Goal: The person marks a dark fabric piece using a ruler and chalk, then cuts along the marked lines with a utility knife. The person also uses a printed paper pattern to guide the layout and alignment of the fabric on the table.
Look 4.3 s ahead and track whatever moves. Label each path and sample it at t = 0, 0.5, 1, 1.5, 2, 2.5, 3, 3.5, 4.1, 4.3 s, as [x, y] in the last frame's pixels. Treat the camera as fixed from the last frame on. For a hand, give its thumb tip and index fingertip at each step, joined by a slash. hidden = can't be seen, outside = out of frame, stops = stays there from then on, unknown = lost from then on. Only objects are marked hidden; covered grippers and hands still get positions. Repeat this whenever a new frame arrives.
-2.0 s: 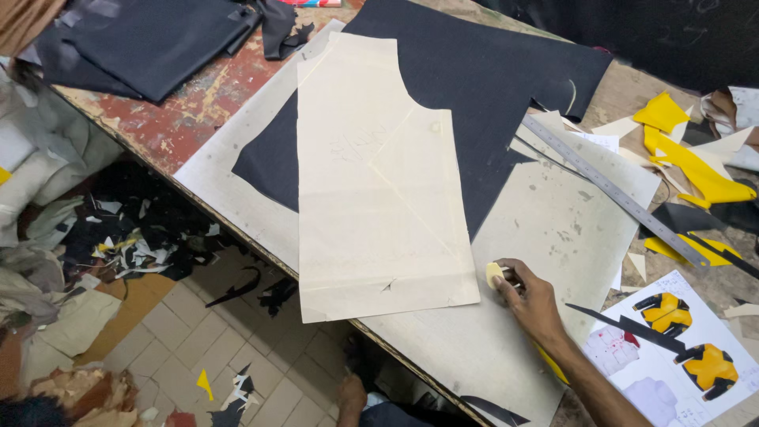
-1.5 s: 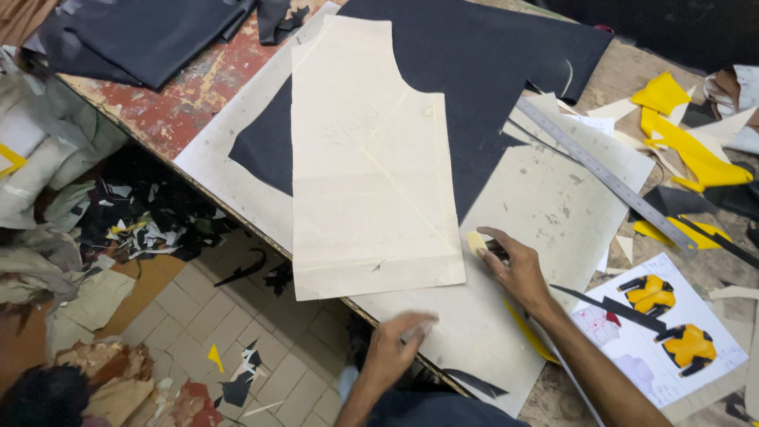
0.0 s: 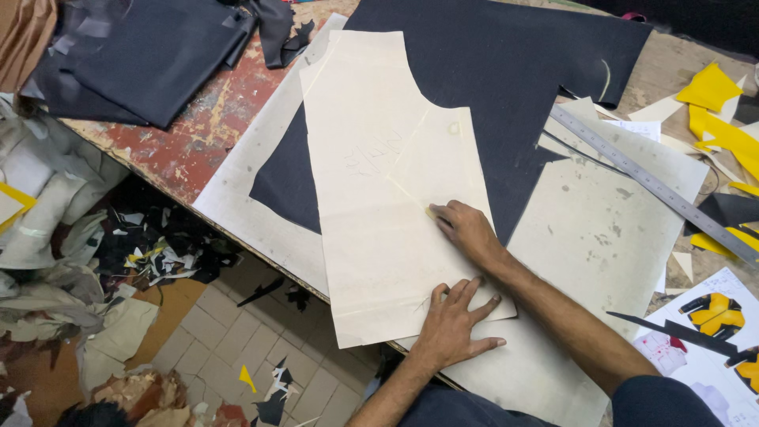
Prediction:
cardboard garment pattern with red printed back: [401, 193] [392, 196] [382, 207] [411, 220] [435, 223] [428, 204] [423, 197] [426, 205] [434, 201] [434, 192]
pale yellow tailor's chalk: [431, 212] [388, 174] [475, 263] [542, 335] [482, 295] [435, 194] [427, 147] [456, 120] [679, 359] [679, 359]
left hand: [504, 346]/[496, 301] [493, 346]/[490, 305] [417, 307]/[417, 285] [372, 336]/[367, 318] [425, 339]/[428, 310] [422, 284]/[434, 251] [418, 289]/[431, 252] [413, 266]/[428, 243] [409, 143]/[426, 106] [421, 109]/[430, 96]
right hand: [438, 222]/[434, 208] [394, 183]/[390, 172] [478, 274]/[487, 260] [545, 337]/[548, 334] [482, 301]/[493, 288] [435, 207]/[444, 191] [430, 162]/[439, 147] [457, 133]/[468, 116] [626, 299]/[657, 283] [629, 243]/[651, 217]

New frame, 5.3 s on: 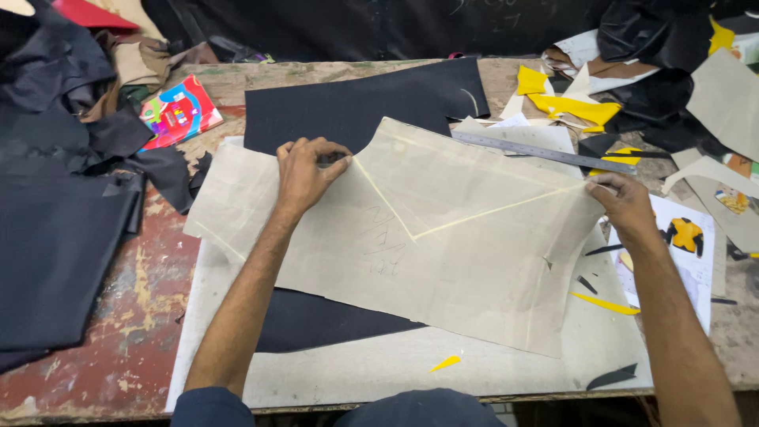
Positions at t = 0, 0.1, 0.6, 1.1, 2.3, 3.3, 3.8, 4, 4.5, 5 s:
cardboard garment pattern with red printed back: [403, 237] [400, 237] [401, 181] [339, 225] [340, 243] [340, 239] [345, 243] [350, 241] [345, 233] [342, 227]
left hand: [349, 162]/[346, 159] [354, 164]/[351, 159] [301, 136]/[295, 132] [251, 273]/[248, 272] [266, 308]/[273, 301] [269, 305]/[276, 298] [272, 303]/[277, 302] [280, 298]/[283, 296] [356, 310]/[328, 252] [364, 307]/[341, 249]
right hand: [588, 187]/[587, 183] [593, 191]/[593, 185] [642, 147]/[644, 143] [518, 293]/[506, 283] [503, 314]/[485, 302] [506, 319]/[492, 306] [499, 315]/[484, 302] [500, 316]/[487, 304] [479, 317]/[479, 300] [468, 398]/[464, 375]

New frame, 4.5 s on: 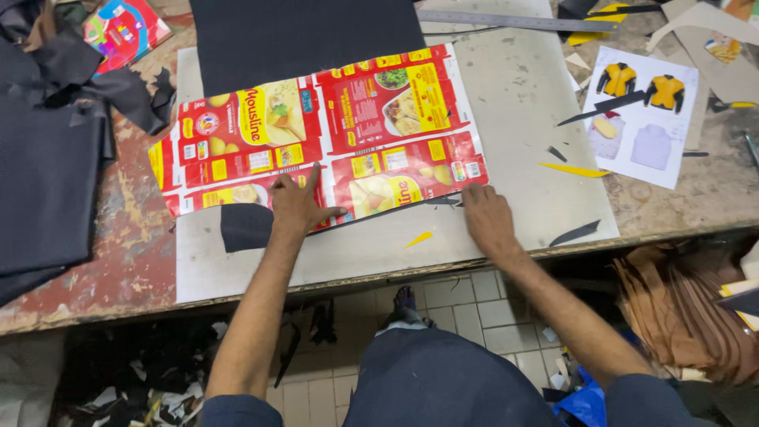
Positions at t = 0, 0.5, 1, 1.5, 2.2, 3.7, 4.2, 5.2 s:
light blue utility knife: [752, 151] [752, 151] [752, 151] [752, 151] [733, 151] [323, 233] [414, 204] [457, 200]
left hand: [346, 215]/[311, 164] [355, 213]/[325, 161] [352, 214]/[321, 165] [354, 216]/[324, 169] [355, 219]/[322, 174] [295, 212]/[306, 197] [290, 218]/[306, 190] [289, 212]/[301, 187]
right hand: [466, 206]/[465, 189] [456, 275]/[451, 256] [368, 229]/[378, 171] [609, 141]/[626, 126] [724, 170]/[748, 167] [339, 229]/[320, 232] [422, 203]/[404, 204] [480, 208]/[465, 207]

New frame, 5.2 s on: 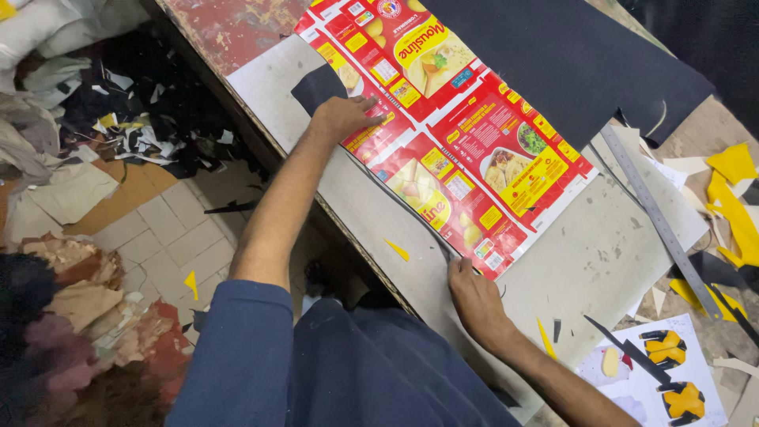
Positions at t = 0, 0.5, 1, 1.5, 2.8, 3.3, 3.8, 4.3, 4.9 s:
cardboard garment pattern with red printed back: [441, 125] [443, 123] [424, 116] [426, 110] [425, 93] [423, 110] [431, 120] stops
light blue utility knife: [457, 261] [421, 310] [384, 222] [400, 237] [400, 237] [400, 237] [398, 237] [356, 122] [362, 133]
left hand: [355, 122]/[383, 119] [361, 122]/[386, 120] [358, 141]/[374, 109] [372, 156]/[392, 124] [385, 178]/[401, 158] [381, 171]/[400, 155] [386, 112]/[397, 110] [400, 117]/[413, 128] [398, 118]/[415, 127]
right hand: [462, 287]/[455, 273] [424, 315]/[420, 300] [392, 217]/[410, 193] [464, 198]/[506, 188] [321, 73]/[330, 32] [391, 145]/[396, 130] [390, 232]/[399, 221] [348, 122]/[351, 106] [350, 127]/[354, 116]

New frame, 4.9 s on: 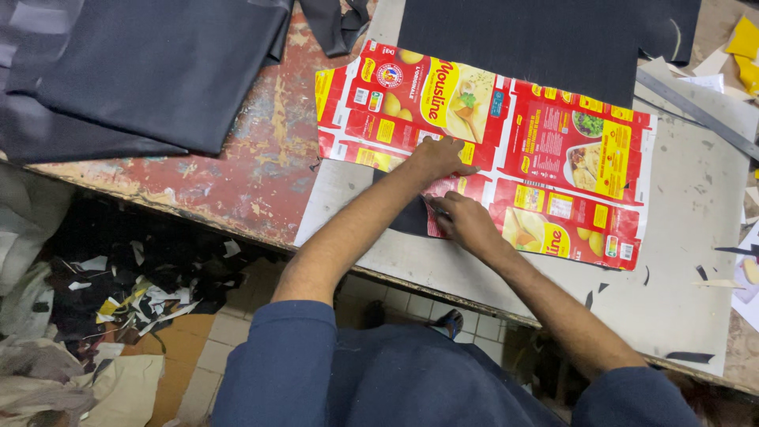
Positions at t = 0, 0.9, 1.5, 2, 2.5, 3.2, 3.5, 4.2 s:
cardboard garment pattern with red printed back: [492, 157] [495, 172] [527, 170] [535, 164] [537, 152] [536, 158] [542, 162] [557, 166]
light blue utility knife: [436, 209] [538, 299] [555, 298] stops
left hand: [457, 174]/[477, 172] [456, 188]/[477, 182] [531, 239]/[488, 185] [529, 236]/[473, 185] [524, 228]/[518, 210] [527, 230]/[519, 214] [533, 230]/[526, 214] [529, 212]/[516, 192]
right hand: [437, 217]/[432, 203] [534, 305]/[536, 288] [572, 251]/[571, 218] [509, 171]/[496, 142] [443, 175]/[418, 153] [493, 164]/[493, 128] [592, 243]/[611, 208] [688, 186]/[688, 170]

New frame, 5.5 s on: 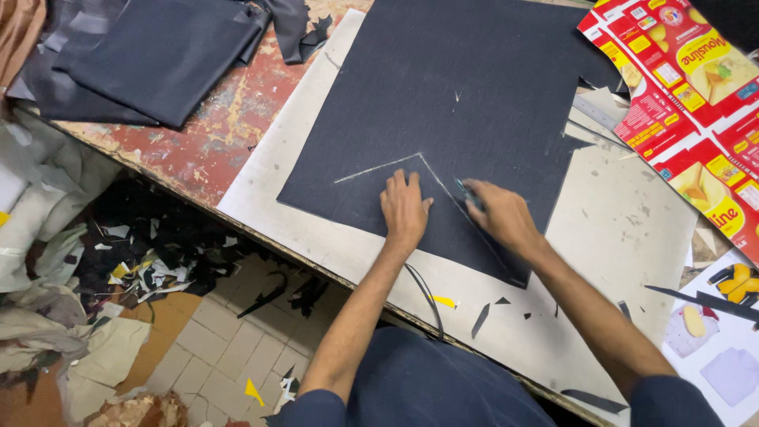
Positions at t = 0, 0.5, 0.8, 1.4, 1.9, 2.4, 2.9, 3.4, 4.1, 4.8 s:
light blue utility knife: [470, 195] [433, 158] [431, 158] [449, 182] [511, 265] [557, 342] [360, 271] [402, 171] [388, 178] [300, 207]
left hand: [430, 201]/[414, 174] [422, 172]/[436, 139] [420, 176]/[434, 143] [423, 183]/[440, 147] [424, 184]/[441, 150] [425, 181]/[441, 150] [420, 155]/[452, 163] [404, 154]/[445, 171] [411, 175]/[428, 183] [414, 180]/[429, 187]
right hand: [469, 203]/[467, 182] [441, 163]/[430, 146] [436, 162]/[427, 147] [450, 183]/[444, 167] [520, 271]/[511, 250] [567, 363]/[561, 330] [354, 260]/[376, 249] [393, 161]/[413, 159] [375, 168]/[394, 163] [296, 195]/[320, 193]

